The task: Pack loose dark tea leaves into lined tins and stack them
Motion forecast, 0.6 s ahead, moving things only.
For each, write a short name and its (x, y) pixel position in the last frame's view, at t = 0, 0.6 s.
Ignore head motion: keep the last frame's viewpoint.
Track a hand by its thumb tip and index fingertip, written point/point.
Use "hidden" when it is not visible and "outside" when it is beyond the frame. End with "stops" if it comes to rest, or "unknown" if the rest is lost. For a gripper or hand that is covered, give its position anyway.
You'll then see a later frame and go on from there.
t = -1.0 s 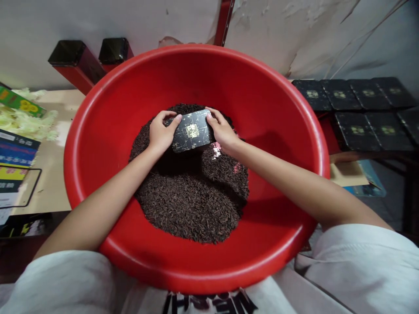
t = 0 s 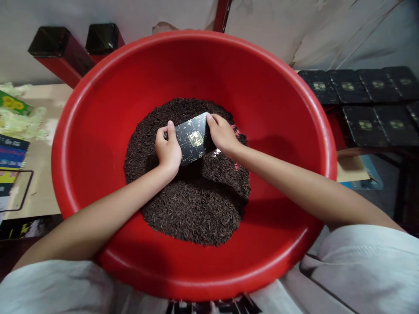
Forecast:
red rectangular tea tin: (196, 158) (193, 149)
black tin lid with gold emblem: (195, 139) (193, 129)
left hand: (170, 118)/(174, 132) (189, 114)/(187, 111)
right hand: (203, 110)/(200, 123) (189, 108)/(195, 110)

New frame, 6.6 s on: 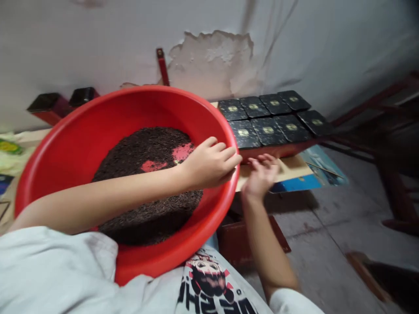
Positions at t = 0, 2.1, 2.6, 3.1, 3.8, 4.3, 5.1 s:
red rectangular tea tin: (50, 108) (71, 121) (26, 126) outside outside outside (149, 147)
clear plastic liner bag: hidden hidden hidden hidden outside outside (145, 144)

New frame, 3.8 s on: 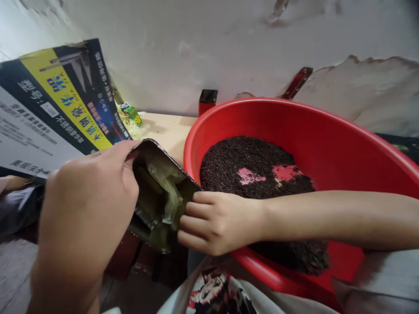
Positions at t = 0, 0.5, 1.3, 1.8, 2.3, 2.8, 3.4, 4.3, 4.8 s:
red rectangular tea tin: (159, 196) (288, 182) (269, 153) (273, 159) (274, 161) (270, 153) (263, 153) (256, 151) (259, 151)
black tin lid with gold emblem: hidden hidden hidden hidden hidden (309, 157) (351, 134) (301, 166) (313, 170)
clear plastic liner bag: (164, 192) (271, 196) (269, 148) (273, 152) (273, 149) (274, 145) (263, 148) (263, 150) (260, 146)
right hand: (176, 232)/(193, 233) (309, 247)/(305, 244) (283, 158)/(276, 159) (287, 172)/(267, 156) (276, 165)/(269, 160) (307, 145)/(297, 142) (371, 126)/(347, 122) (296, 161)/(289, 154) (283, 158)/(272, 154)

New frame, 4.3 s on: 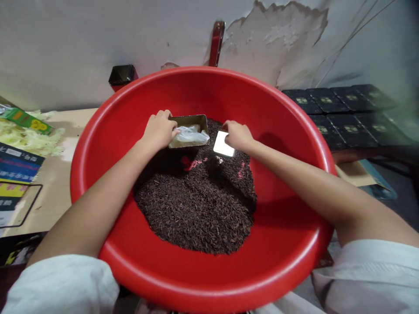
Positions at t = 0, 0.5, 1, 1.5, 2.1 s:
red rectangular tea tin: (187, 137) (185, 138) (191, 138) (189, 148) (194, 146)
clear plastic liner bag: (191, 135) (183, 132) (185, 120) (195, 122) (199, 122)
left hand: (180, 131)/(174, 131) (201, 142)/(196, 136) (175, 112)/(179, 116) (199, 120)/(205, 110) (193, 117)/(194, 109)
right hand: (226, 137)/(220, 132) (209, 139)/(200, 137) (205, 134)/(203, 137) (194, 138)/(195, 137) (205, 123)/(212, 126)

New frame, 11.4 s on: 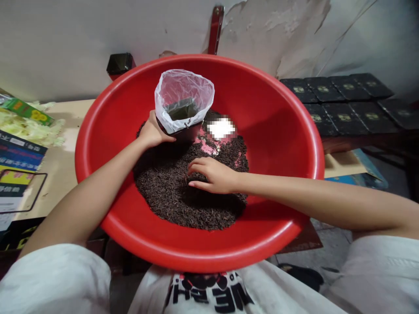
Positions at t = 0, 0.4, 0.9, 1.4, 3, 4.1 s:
red rectangular tea tin: (183, 120) (186, 129) (189, 133) (191, 134) (187, 124) (189, 134)
clear plastic liner bag: (184, 99) (191, 116) (195, 126) (198, 127) (192, 113) (194, 127)
left hand: (177, 139)/(165, 113) (176, 143)/(170, 111) (173, 142)/(174, 115) (174, 143)/(173, 115) (179, 141)/(170, 112) (173, 142)/(173, 117)
right hand: (190, 183)/(188, 175) (192, 188)/(199, 161) (195, 182)/(200, 165) (184, 179)/(186, 178) (185, 196)/(190, 163) (189, 172)/(194, 151)

